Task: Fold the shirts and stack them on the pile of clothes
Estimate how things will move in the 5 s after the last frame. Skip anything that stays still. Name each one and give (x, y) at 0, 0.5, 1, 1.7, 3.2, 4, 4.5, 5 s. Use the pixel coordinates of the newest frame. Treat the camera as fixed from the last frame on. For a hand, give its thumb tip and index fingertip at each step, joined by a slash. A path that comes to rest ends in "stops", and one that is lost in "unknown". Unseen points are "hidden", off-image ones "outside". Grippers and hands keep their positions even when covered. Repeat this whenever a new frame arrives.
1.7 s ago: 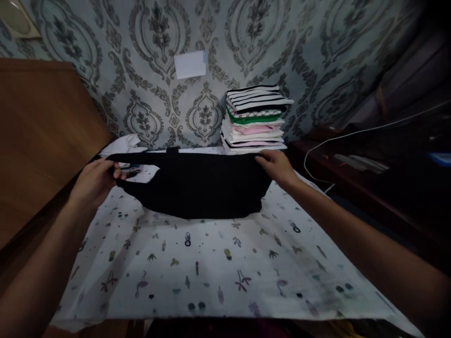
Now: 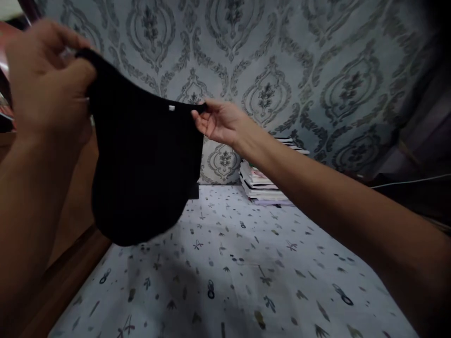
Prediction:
black sleeveless shirt: (144, 160) (206, 271) (209, 276) (220, 284) (207, 282) (207, 266) (206, 263) (204, 268)
right hand: (200, 97)/(202, 103) (260, 224)/(271, 228) (261, 222)/(270, 226) (273, 240)/(269, 235) (228, 259)/(225, 259) (241, 230)/(239, 230) (248, 335)/(243, 329) (233, 332)/(234, 325)

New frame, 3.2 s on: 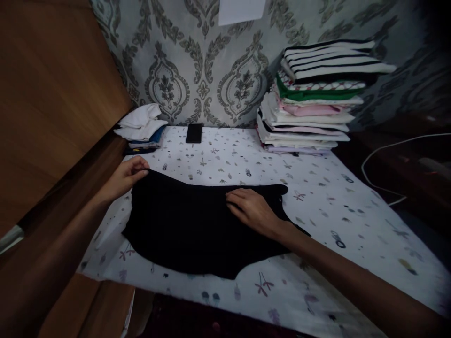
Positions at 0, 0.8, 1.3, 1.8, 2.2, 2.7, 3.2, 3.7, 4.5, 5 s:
black sleeveless shirt: (204, 225) (205, 210) (205, 210) (202, 214) (202, 213) (198, 217) (204, 218) (195, 207) (199, 211) (210, 218)
left hand: (152, 173)/(147, 170) (152, 182)/(148, 186) (137, 224)/(130, 212) (127, 236)/(121, 223) (130, 236)/(124, 221) unknown
right hand: (230, 204)/(226, 204) (250, 177)/(247, 176) (244, 276)/(237, 263) (229, 271)/(229, 260) (228, 279)/(232, 261) (223, 299)/(219, 286) (285, 244)/(271, 238) (284, 184)/(279, 173) (301, 235)/(307, 239) (264, 207)/(259, 203)

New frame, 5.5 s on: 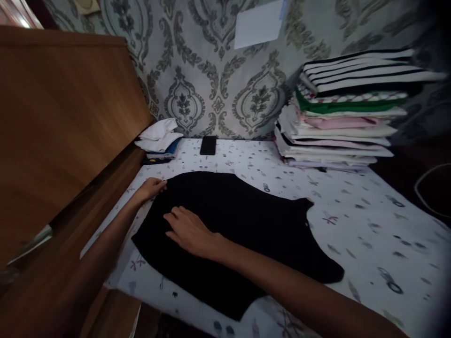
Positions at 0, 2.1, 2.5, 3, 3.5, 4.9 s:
black sleeveless shirt: (225, 230) (208, 234) (210, 234) (210, 228) (215, 232) (212, 232)
left hand: (168, 182)/(165, 190) (174, 182)/(172, 175) (174, 181)/(173, 175) (173, 170)/(171, 165) (167, 175)/(165, 169) (143, 219)/(141, 221)
right hand: (167, 233)/(166, 223) (235, 188)/(239, 185) (229, 182)/(229, 178) (239, 167)/(237, 164) (204, 176)/(195, 175) (163, 181)/(158, 182)

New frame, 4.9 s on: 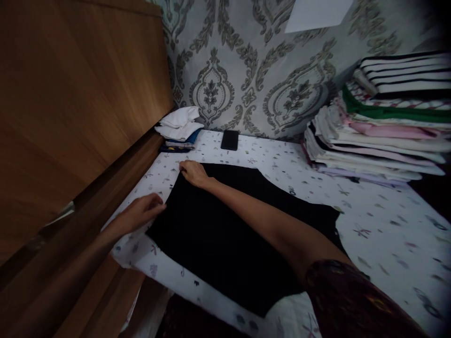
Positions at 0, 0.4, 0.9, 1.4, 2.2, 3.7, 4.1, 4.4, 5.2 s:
left hand: (168, 207)/(164, 207) (182, 188)/(180, 186) (207, 186)/(209, 176) (211, 178)/(211, 168) (265, 213)/(261, 217) (215, 236)/(221, 233) (225, 269)/(226, 272) (215, 269)/(216, 280) (170, 257)/(169, 258)
right hand: (184, 170)/(178, 170) (213, 190)/(204, 188) (247, 213)/(238, 204) (270, 174)/(263, 171) (256, 176)/(251, 172) (262, 171)/(256, 168) (271, 238)/(263, 232) (265, 302)/(262, 310) (244, 327)/(230, 310)

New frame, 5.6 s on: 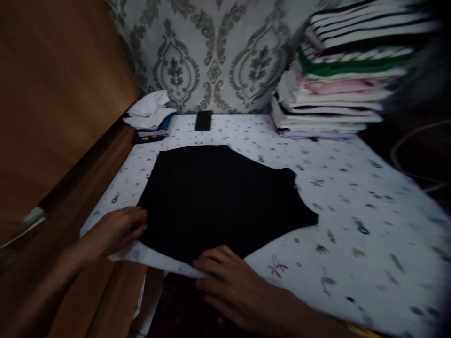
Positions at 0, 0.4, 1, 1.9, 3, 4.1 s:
black sleeveless shirt: (215, 199) (207, 204) (210, 204) (208, 200) (211, 203) (206, 208)
left hand: (141, 228)/(134, 236) (175, 207)/(176, 197) (248, 163)/(247, 166) (255, 179)/(256, 167) (184, 153)/(185, 145) (172, 163)/(174, 167)
right hand: (205, 298)/(195, 291) (238, 230)/(231, 208) (293, 170)/(291, 170) (267, 188)/(263, 170) (245, 161)/(242, 156) (231, 172)/(226, 173)

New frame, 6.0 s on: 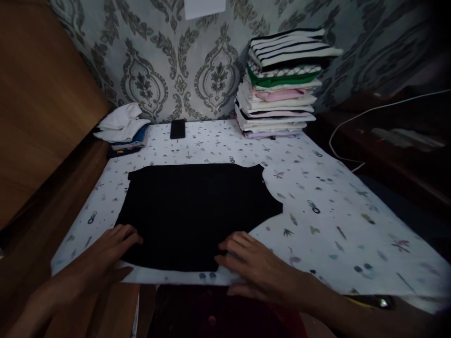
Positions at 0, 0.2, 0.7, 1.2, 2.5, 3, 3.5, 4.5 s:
black sleeveless shirt: (194, 211) (194, 212) (194, 196) (197, 195) (196, 195) (191, 196) stops
left hand: (125, 259)/(141, 245) (118, 253)/(135, 248) (129, 208)/(124, 211) (132, 202)/(130, 199) (130, 204)/(134, 201) (210, 198)/(207, 175) (226, 203)/(226, 182) (219, 193)/(218, 170)
right hand: (226, 292)/(214, 263) (217, 271)/(210, 262) (209, 200)/(213, 204) (211, 202)/(204, 192) (214, 204)/(205, 193) (248, 197)/(241, 182) (261, 200)/(258, 184) (264, 199)/(259, 186)

